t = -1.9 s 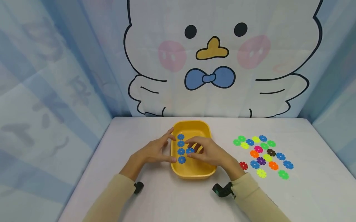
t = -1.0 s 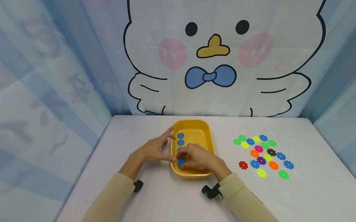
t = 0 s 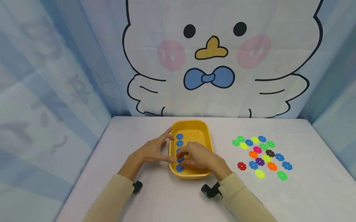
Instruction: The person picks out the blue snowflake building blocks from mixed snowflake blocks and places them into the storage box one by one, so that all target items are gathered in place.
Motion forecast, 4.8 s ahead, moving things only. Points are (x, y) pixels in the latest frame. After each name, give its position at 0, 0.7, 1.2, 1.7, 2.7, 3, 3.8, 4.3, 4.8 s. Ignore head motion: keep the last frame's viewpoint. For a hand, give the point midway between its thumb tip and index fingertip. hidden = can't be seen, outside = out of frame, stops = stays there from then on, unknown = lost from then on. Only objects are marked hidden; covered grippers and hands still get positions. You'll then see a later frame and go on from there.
right hand: (180, 162) (198, 155) (220, 152) (241, 148) (264, 157) (271, 158) (284, 161) (285, 163) (285, 165)

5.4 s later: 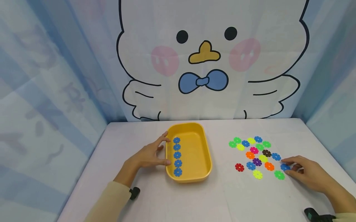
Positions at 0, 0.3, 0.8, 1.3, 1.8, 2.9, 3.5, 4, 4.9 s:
blue snowflake block: (285, 166) (287, 167) (289, 169) (286, 164) (276, 158) (239, 138) (223, 133) (210, 131) (194, 126)
right hand: (283, 166) (283, 167) (284, 169) (280, 165) (271, 158) (235, 140) (220, 135) (207, 132) (191, 127)

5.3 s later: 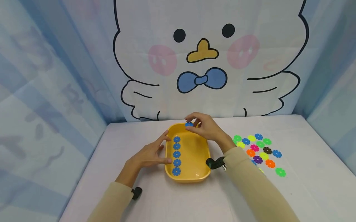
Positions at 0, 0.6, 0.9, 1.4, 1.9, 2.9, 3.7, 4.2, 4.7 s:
blue snowflake block: (189, 125) (184, 127) (184, 129) (183, 135) (185, 136) (185, 139) stops
right hand: (187, 125) (181, 126) (181, 128) (180, 133) (182, 135) (186, 132) (204, 133) (224, 135) (238, 138)

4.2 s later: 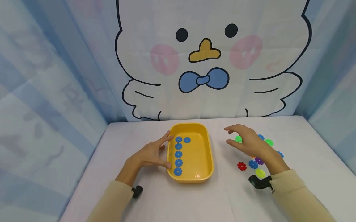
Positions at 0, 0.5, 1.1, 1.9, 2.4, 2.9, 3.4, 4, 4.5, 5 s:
blue snowflake block: (253, 164) (253, 164) (253, 164) (253, 164) (253, 164) (254, 164) (256, 165) (250, 158) (243, 153) (230, 148)
right hand: (226, 136) (240, 139) (248, 153) (251, 164) (251, 165) (249, 165) (253, 167) (247, 160) (240, 154) (228, 150)

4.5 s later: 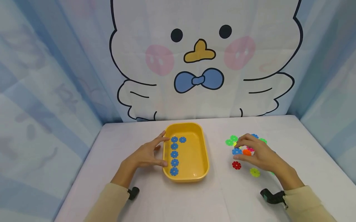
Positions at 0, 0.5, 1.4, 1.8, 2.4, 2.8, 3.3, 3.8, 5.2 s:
blue snowflake block: (237, 152) (224, 148) (203, 141) (191, 135) (184, 133) (184, 135) (177, 134) (181, 139) (182, 148)
right hand: (235, 153) (223, 150) (201, 143) (190, 137) (182, 135) (182, 137) (177, 135) (178, 140) (183, 145)

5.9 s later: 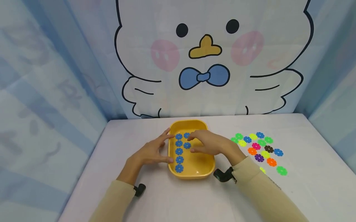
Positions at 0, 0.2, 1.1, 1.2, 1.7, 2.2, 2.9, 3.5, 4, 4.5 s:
right hand: (189, 146) (195, 145) (221, 143) (224, 143) (235, 145) (254, 147) (270, 147) (276, 151) stops

